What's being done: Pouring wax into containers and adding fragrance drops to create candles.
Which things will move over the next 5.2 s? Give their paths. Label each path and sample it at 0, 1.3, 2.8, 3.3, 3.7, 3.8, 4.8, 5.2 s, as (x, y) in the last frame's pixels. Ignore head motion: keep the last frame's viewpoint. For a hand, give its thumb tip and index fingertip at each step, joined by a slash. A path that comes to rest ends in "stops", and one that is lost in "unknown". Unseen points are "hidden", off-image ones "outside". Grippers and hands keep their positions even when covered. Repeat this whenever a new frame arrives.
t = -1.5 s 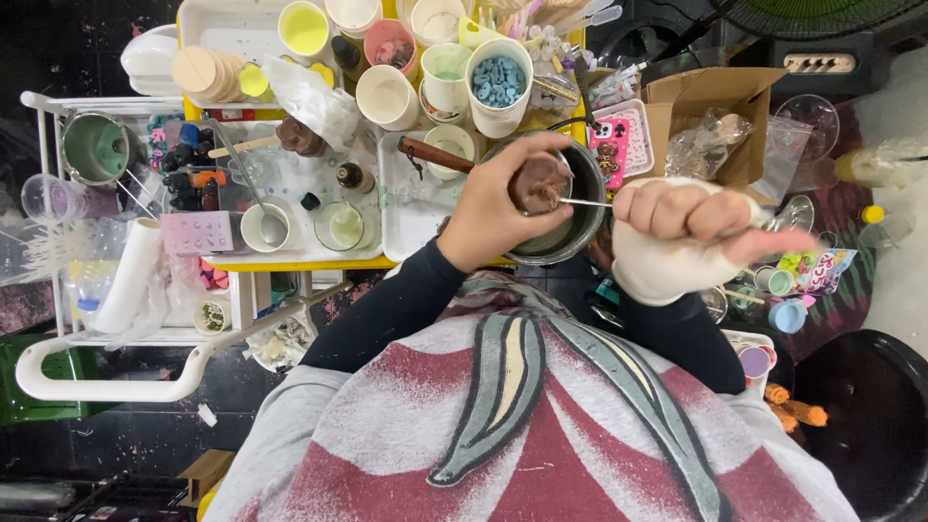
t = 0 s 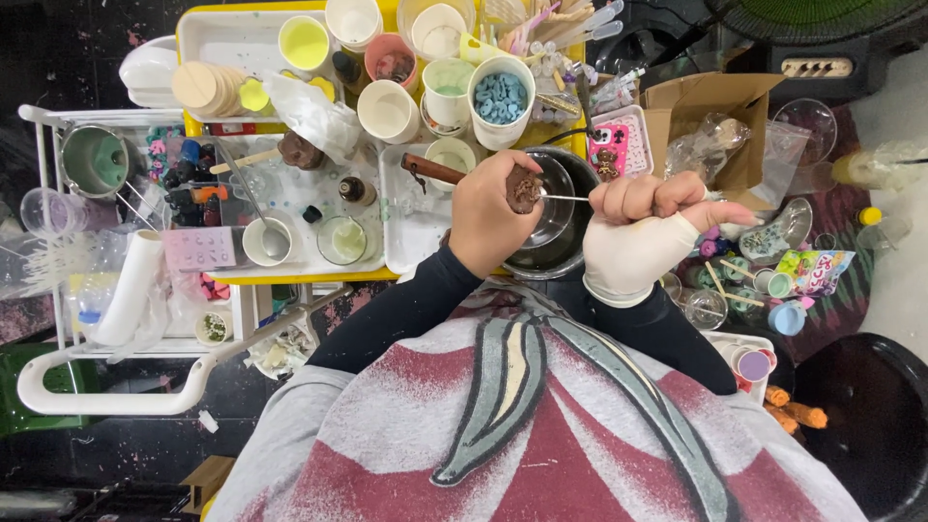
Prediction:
small clear glass cup: (521, 188) (517, 187) (464, 191) (505, 184) (504, 189) (495, 175) (504, 191) (506, 195)
long thin metal spoon: (609, 200) (647, 197) (592, 181) (623, 212) (598, 234) (643, 228) (620, 230) (605, 234)
brown wax chunk: (523, 190) (520, 187) (467, 192) (508, 186) (506, 191) (497, 177) (505, 192) (508, 197)
left hand: (538, 198)/(532, 167) (504, 186)/(521, 158) (481, 194)/(455, 161) (515, 191)/(514, 159) (511, 195)/(512, 160) (492, 180)/(502, 151) (510, 201)/(508, 165) (508, 205)/(514, 170)
right hand: (760, 219)/(664, 216) (795, 208)/(697, 219) (657, 159)/(635, 162) (744, 211)/(684, 215) (704, 245)/(654, 242) (768, 263)/(699, 249) (765, 260)/(658, 262) (742, 253)/(645, 266)

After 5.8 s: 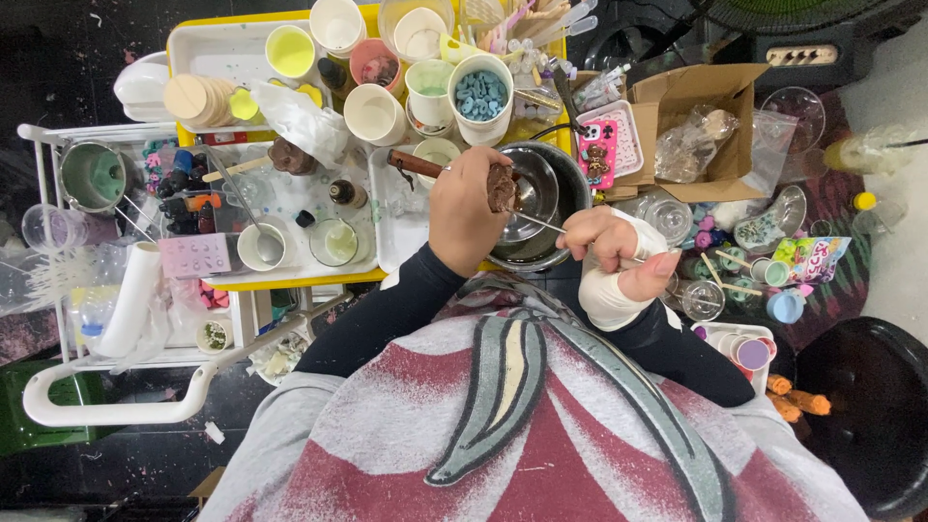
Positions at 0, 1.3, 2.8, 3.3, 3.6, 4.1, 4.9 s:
small clear glass cup: (497, 188) (493, 192) (509, 194) (502, 183) (510, 189) (508, 205) (516, 216)
long thin metal spoon: (573, 235) (580, 238) (613, 220) (656, 218) (631, 226) (612, 247) (607, 215)
brown wax chunk: (500, 188) (495, 194) (516, 198) (505, 185) (512, 190) (510, 207) (519, 217)
left hand: (502, 197)/(502, 162) (507, 203)/(502, 168) (508, 175)/(514, 177) (513, 200)/(506, 155) (516, 213)/(519, 157) (522, 216)/(511, 177) (533, 226)/(521, 190)
right hand: (678, 262)/(606, 266) (699, 266)/(624, 268) (734, 229)/(662, 253) (833, 250)/(721, 262) (784, 273)/(686, 266) (739, 299)/(660, 287) (756, 207)/(661, 244)

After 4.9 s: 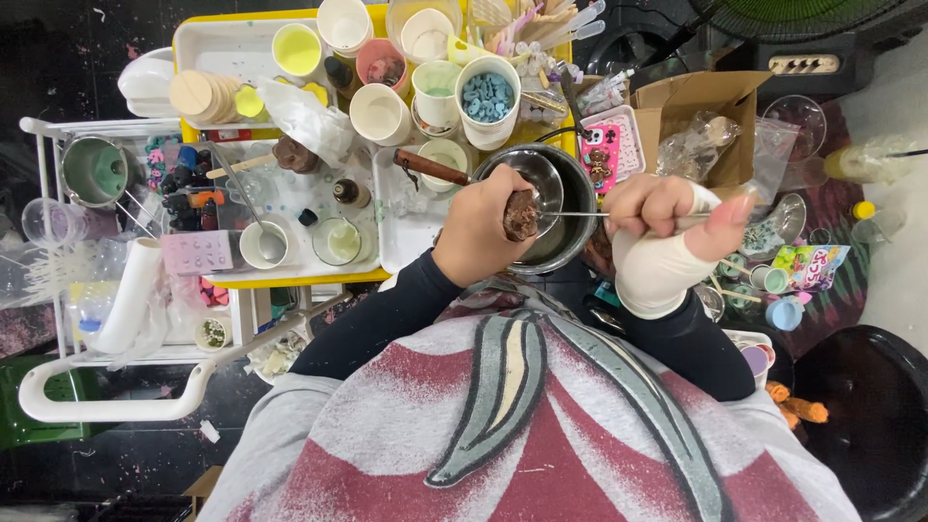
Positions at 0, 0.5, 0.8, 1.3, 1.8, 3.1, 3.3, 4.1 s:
small clear glass cup: (518, 215) (518, 200) (513, 189) (501, 175) (496, 184) (510, 203) (506, 201) (497, 188)
long thin metal spoon: (609, 215) (610, 190) (616, 197) (575, 206) (586, 187) (579, 187) (572, 185) (578, 192)
brown wax chunk: (521, 216) (521, 200) (527, 197) (515, 213) (513, 216) hidden hidden (510, 198)
left hand: (534, 225)/(523, 188) (528, 204)/(521, 173) (506, 183)/(514, 172) (501, 168)/(522, 149) (516, 208)/(511, 154) (508, 202)/(530, 170) (511, 197)/(529, 169) (503, 183)/(513, 162)
right hand: (758, 208)/(663, 244) (759, 166)/(668, 211) (761, 188)/(677, 224) (661, 197)/(622, 229) (631, 178)/(621, 188) (530, 241)/(529, 206) (515, 227)/(522, 195) (512, 233)/(544, 210)

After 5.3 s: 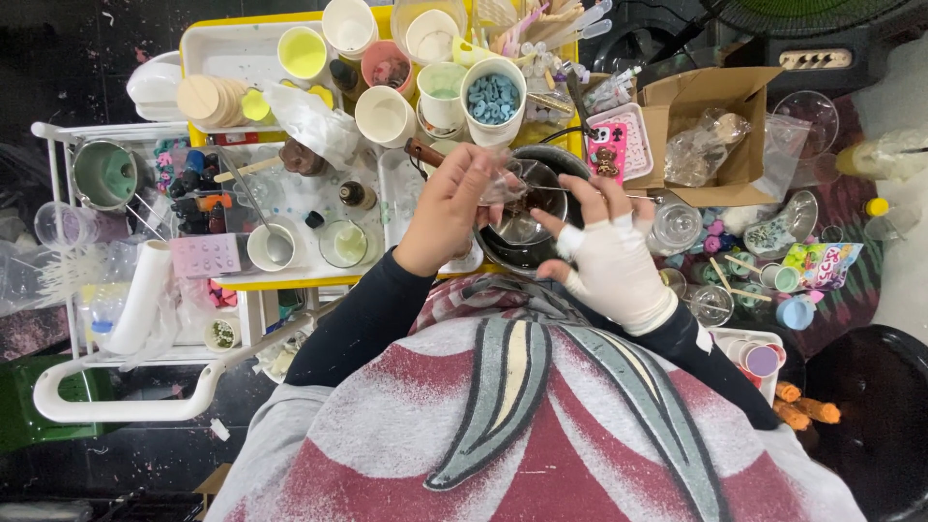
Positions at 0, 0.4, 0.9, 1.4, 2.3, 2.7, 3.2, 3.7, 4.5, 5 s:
small clear glass cup: (497, 184) (486, 180) (493, 201) (496, 198) (502, 199) (501, 190) (499, 186) (451, 173) (454, 168) (456, 176)
left hand: (482, 159)/(504, 164) (459, 150)/(492, 161) (492, 181)/(496, 191) (487, 175)/(491, 190) (516, 213)/(510, 169) (515, 217)/(505, 160) (513, 214)/(514, 155) (469, 195)/(446, 138) (472, 189)/(450, 134) (476, 197)/(453, 140)
right hand: (533, 272)/(538, 215) (551, 281)/(559, 227) (532, 251)/(544, 174) (518, 262)/(539, 203) (525, 246)/(531, 197) (563, 217)/(543, 198) (541, 240)/(535, 203) (549, 272)/(550, 215) (544, 269)/(561, 202) (552, 251)/(556, 200)

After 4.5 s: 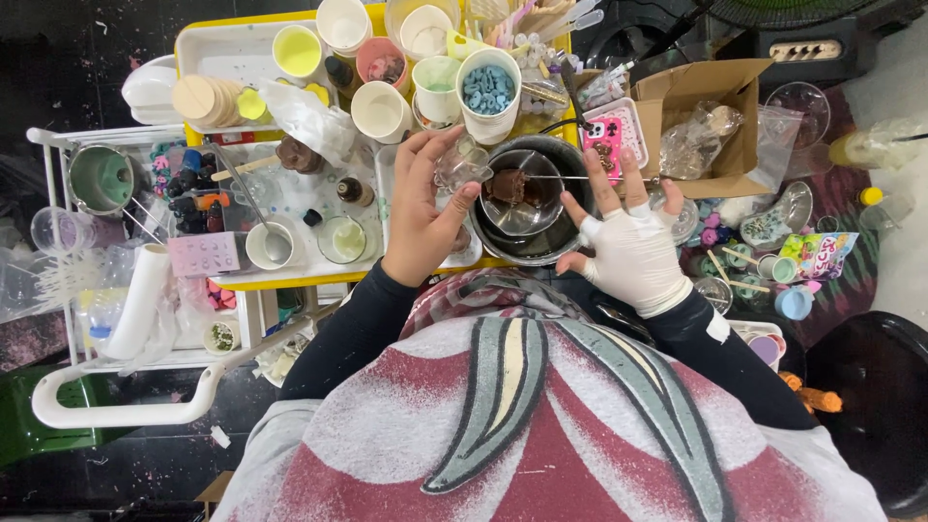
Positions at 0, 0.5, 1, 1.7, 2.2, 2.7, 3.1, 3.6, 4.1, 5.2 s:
small clear glass cup: (460, 165) (460, 173) (455, 174) (295, 218) hidden hidden hidden (326, 203) stops
long thin metal spoon: (577, 177) (578, 179) (578, 178) (583, 181) (577, 175) (596, 177) (580, 178) (591, 214) (585, 232) (590, 199)
brown wax chunk: (505, 186) (503, 187) (503, 187) (511, 191) (501, 189) (513, 187) (511, 187) (534, 203) (514, 219) (518, 210)
left hand: (478, 186)/(455, 132) (482, 194)/(458, 138) (478, 195)/(449, 140) (338, 223)/(293, 193) (342, 203)/(309, 177) (348, 207)/(307, 188) (424, 178)/(419, 147) (434, 167)/(439, 157) (426, 171)/(441, 163) (522, 235)/(510, 174)
right hand: (550, 265)/(565, 199) (558, 247)/(560, 197) (554, 245)/(571, 190) (565, 220)/(588, 208) (583, 204)/(596, 204) (643, 187)/(672, 174) (627, 177)/(612, 179) (646, 242)/(627, 231) (649, 244)/(620, 228) (663, 189)/(639, 191)

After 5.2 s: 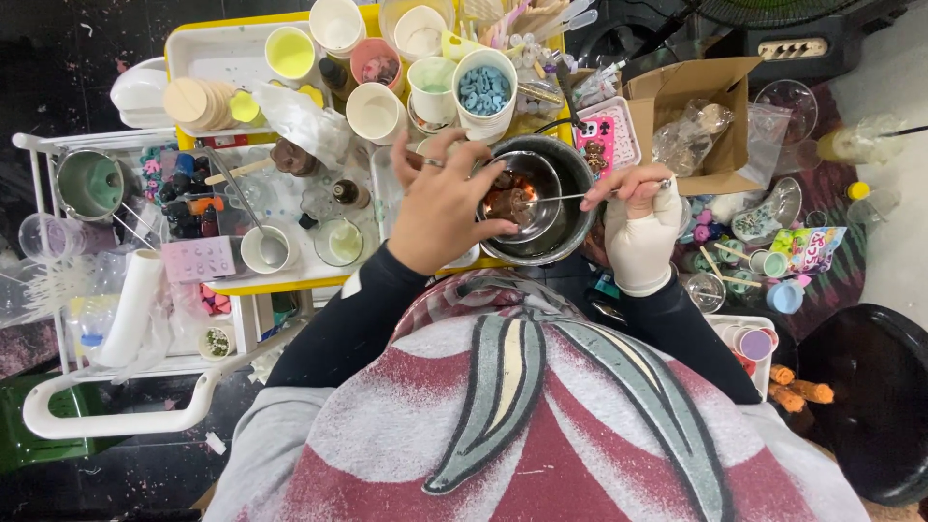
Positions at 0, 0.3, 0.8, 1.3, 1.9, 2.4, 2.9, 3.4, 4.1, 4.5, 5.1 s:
long thin metal spoon: (580, 196) (581, 195) (585, 188) (586, 177) (575, 181) (571, 168) (571, 178) (584, 181) (581, 183) (580, 215) (544, 196)
small glass cup filled with brown wax: (447, 238) (447, 238) (447, 238) (447, 238) (447, 238) (447, 238) (447, 238) (453, 240) (449, 242) (474, 248) (498, 257)
left hand: (513, 231)/(502, 171) (524, 229)/(516, 185) (531, 234)/(519, 197) (520, 235)/(502, 193) (515, 284)/(499, 256) (445, 191)/(440, 158) (441, 230)/(421, 220) (457, 251)/(450, 227) (459, 272)/(475, 193) (478, 275)/(507, 208) (510, 276)/(526, 193)
right hand: (651, 185)/(628, 188) (652, 186)/(628, 189) (672, 155)/(645, 169) (682, 127)/(654, 145) (611, 155)/(612, 155) (587, 142)/(595, 143) (636, 149)/(615, 164) (673, 157)/(647, 170) (673, 163)/(644, 172) (672, 216)/(632, 206) (573, 161)/(562, 176)

